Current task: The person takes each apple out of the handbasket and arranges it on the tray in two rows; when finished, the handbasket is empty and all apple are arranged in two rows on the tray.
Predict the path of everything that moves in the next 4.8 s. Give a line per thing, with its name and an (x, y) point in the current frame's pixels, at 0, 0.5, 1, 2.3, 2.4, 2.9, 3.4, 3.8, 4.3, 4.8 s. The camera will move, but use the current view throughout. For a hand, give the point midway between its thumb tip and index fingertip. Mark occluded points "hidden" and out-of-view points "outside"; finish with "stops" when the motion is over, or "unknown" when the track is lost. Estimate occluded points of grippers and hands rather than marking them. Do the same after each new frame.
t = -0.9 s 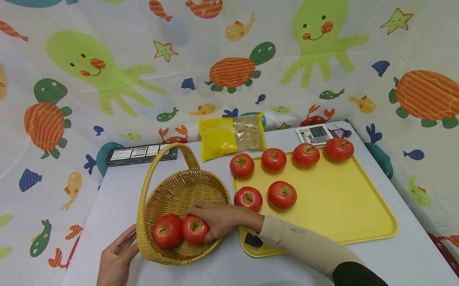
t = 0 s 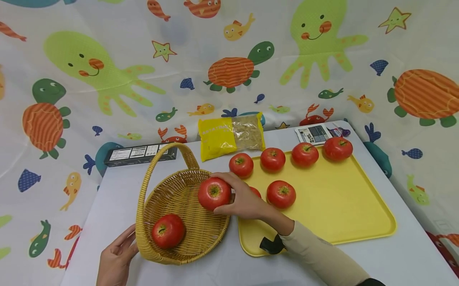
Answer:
red apple: (214, 194) (252, 172) (328, 170) (317, 188) stops
right hand: (207, 193) (246, 170) (323, 165) (314, 185) (314, 186) (315, 179) (241, 161) (162, 208) (154, 236) (161, 236)

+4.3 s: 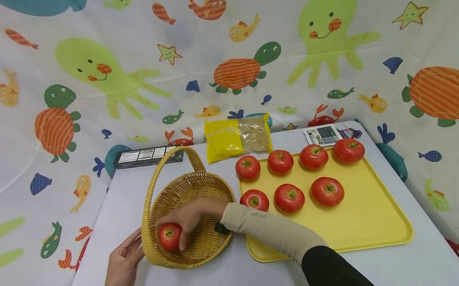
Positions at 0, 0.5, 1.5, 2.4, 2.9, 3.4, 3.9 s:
red apple: (171, 237) (173, 237) (184, 206) (317, 161) (362, 177) (369, 182) (368, 183)
right hand: (161, 238) (167, 239) (175, 209) (312, 158) (360, 173) (369, 177) (387, 165)

